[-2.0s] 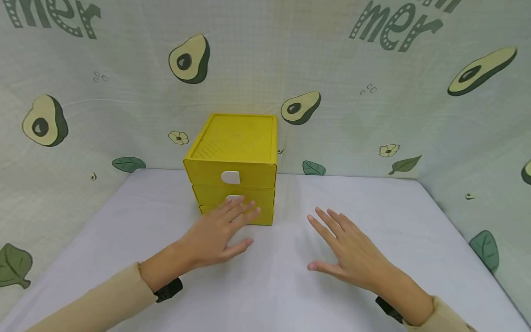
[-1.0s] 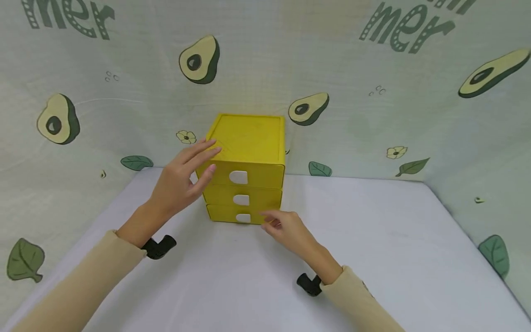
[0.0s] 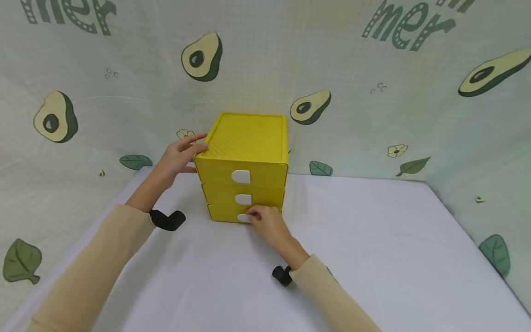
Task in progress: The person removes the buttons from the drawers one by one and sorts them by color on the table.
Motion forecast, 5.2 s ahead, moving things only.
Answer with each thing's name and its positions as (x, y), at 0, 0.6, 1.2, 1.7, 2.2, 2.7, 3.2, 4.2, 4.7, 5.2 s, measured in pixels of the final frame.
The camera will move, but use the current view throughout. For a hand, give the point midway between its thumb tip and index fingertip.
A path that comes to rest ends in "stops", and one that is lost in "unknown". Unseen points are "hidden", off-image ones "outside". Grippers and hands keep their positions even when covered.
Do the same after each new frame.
yellow drawer with white handle: (241, 214) (245, 211) (246, 212) (246, 214) (245, 217) (244, 221) (244, 225) (242, 229) stops
right hand: (248, 218) (249, 216) (249, 217) (249, 220) (247, 226) (247, 232) (246, 238) (243, 248) (242, 251) (242, 255)

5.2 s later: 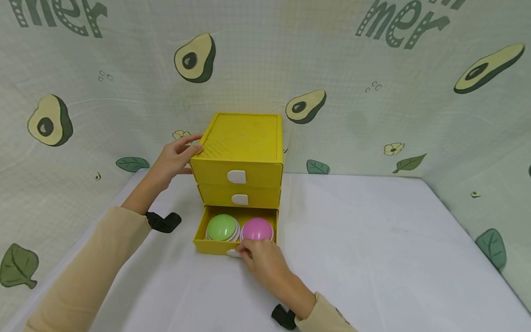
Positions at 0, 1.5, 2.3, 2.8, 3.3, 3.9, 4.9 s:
right hand: (239, 255) (236, 268) (257, 242) (254, 245) (250, 253) (251, 254) (252, 240)

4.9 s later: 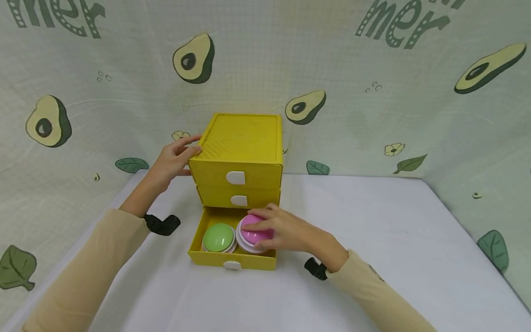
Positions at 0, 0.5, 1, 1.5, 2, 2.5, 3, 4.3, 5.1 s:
pink button with white base: (255, 233) (267, 231) (289, 225) (304, 218) (307, 216) (303, 214) stops
right hand: (251, 242) (262, 239) (286, 231) (301, 223) (305, 218) (300, 215) (298, 213) (298, 211) (254, 232)

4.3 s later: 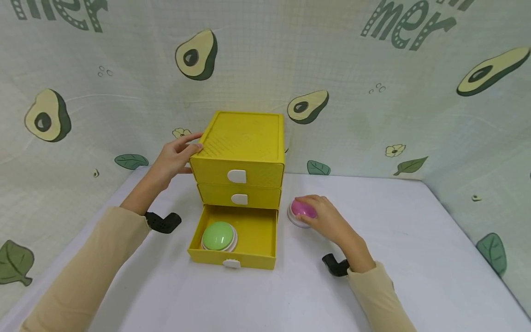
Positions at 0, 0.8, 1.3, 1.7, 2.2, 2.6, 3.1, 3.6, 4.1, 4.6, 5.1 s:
green button with white base: (219, 238) (219, 238) (219, 238) (219, 238) (219, 239) (219, 239) (218, 238) (219, 237) (221, 232) (230, 225) (258, 219)
right hand: (299, 211) (255, 232) (228, 236) (217, 241) (212, 245) (212, 246) (212, 245) (212, 243) (213, 237) (224, 230) (254, 224)

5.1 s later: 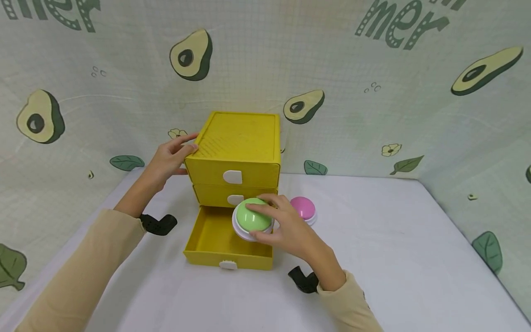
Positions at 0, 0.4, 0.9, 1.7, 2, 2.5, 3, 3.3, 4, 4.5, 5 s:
green button with white base: (253, 219) (273, 214) (291, 212) (317, 208) (327, 207) (336, 210) (338, 213) stops
right hand: (249, 224) (270, 218) (289, 214) (319, 211) (328, 209) (337, 210) (340, 213) (340, 214) (341, 215) (340, 213) (329, 212)

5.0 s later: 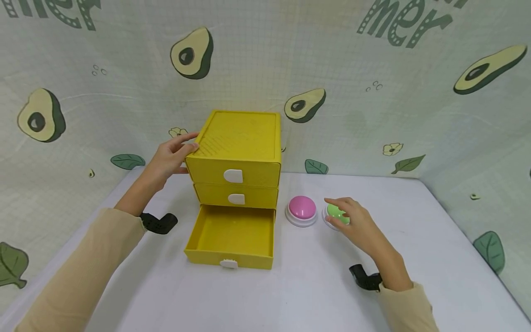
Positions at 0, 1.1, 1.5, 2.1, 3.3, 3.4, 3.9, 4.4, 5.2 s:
yellow drawer with white handle: (233, 240) (233, 240) (233, 240) (232, 239) (234, 234) (234, 233) (235, 227) (236, 222) (237, 217)
right hand: (330, 211) (243, 270) (229, 278) (229, 271) (230, 253) (231, 250) (233, 239) (235, 228) (237, 220)

